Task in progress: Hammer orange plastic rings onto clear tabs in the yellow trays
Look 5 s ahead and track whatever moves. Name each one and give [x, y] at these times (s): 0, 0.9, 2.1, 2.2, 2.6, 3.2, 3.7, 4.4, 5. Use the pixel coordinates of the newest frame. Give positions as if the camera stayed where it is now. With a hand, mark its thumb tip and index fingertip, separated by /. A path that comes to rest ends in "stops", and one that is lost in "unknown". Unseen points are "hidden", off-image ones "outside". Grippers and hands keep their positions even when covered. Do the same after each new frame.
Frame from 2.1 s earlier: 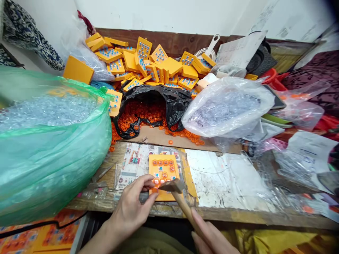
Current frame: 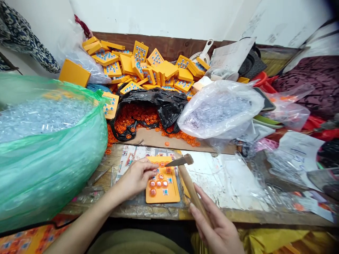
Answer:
hammer with wooden handle: [193, 193] [173, 198] [217, 198] stops
yellow plastic tray: [162, 181] [162, 181] [162, 177] [165, 180] [169, 187] [167, 186] [167, 185] [161, 175] [160, 176]
orange plastic ring: [156, 171] [152, 175] [166, 177] [166, 177] [166, 177] [166, 177] [166, 177] hidden hidden
left hand: [155, 173]/[161, 173] [149, 175]/[155, 178] [160, 173]/[154, 161] [160, 176]/[156, 164] [163, 181]/[157, 162] [164, 177]/[153, 161] [155, 176]/[153, 167] [175, 199]/[150, 162] [175, 196]/[151, 167]
right hand: [194, 206]/[192, 187] [190, 222]/[180, 197] [235, 159]/[238, 158] [234, 157]/[237, 156] [178, 180]/[168, 174] [173, 177]/[182, 160] [258, 193]/[240, 184] [177, 188]/[177, 186] [177, 192]/[178, 193]

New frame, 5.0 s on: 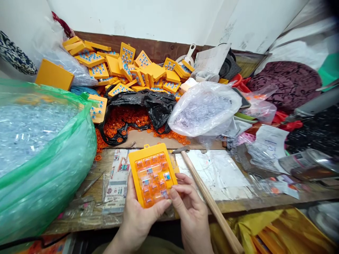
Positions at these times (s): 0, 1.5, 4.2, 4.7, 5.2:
yellow plastic tray: [154, 178] [152, 178] [111, 182] stops
yellow plastic tray: [120, 90] [120, 90] [117, 87] [113, 81] [164, 177]
left hand: [170, 197]/[144, 170] [155, 184]/[140, 166] unknown
right hand: [172, 192]/[173, 193] [167, 166]/[168, 163] [113, 88]/[119, 87] [114, 105]/[126, 81] [157, 190]/[171, 170]

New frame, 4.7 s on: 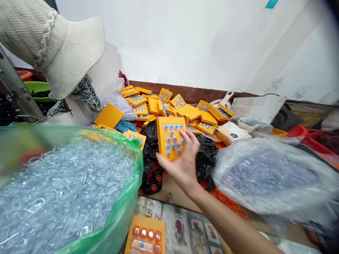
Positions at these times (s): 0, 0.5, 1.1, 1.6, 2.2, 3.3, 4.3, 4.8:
yellow plastic tray: [172, 138] outside outside stops
orange plastic ring: hidden hidden hidden [208, 251] outside stops
orange plastic ring: hidden hidden hidden hidden hidden hidden [211, 230] [218, 253]
right hand: [161, 154]/[178, 134] outside outside outside outside outside outside outside

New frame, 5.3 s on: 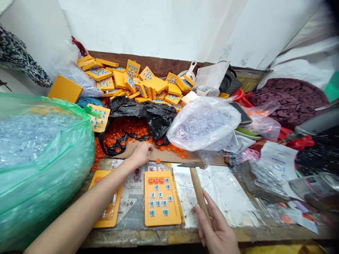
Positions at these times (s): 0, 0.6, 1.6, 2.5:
hammer with wooden handle: [201, 200] [203, 200] [199, 210] [204, 204]
orange plastic ring: hidden [163, 169] [166, 179] [167, 180]
left hand: [148, 153]/[154, 152] [160, 169]/[166, 173] [167, 182]/[171, 169] [141, 148]/[144, 147]
right hand: [199, 207]/[202, 191] [201, 205]/[204, 192] [202, 227]/[198, 204] [201, 213]/[206, 197]

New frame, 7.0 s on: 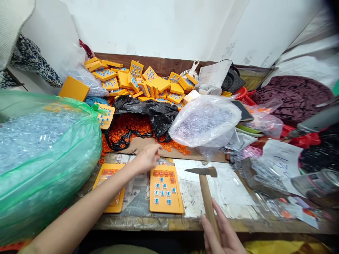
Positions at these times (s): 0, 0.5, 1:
left hand: [156, 158]/[162, 152] [163, 186]/[167, 173] [165, 152]/[169, 152]

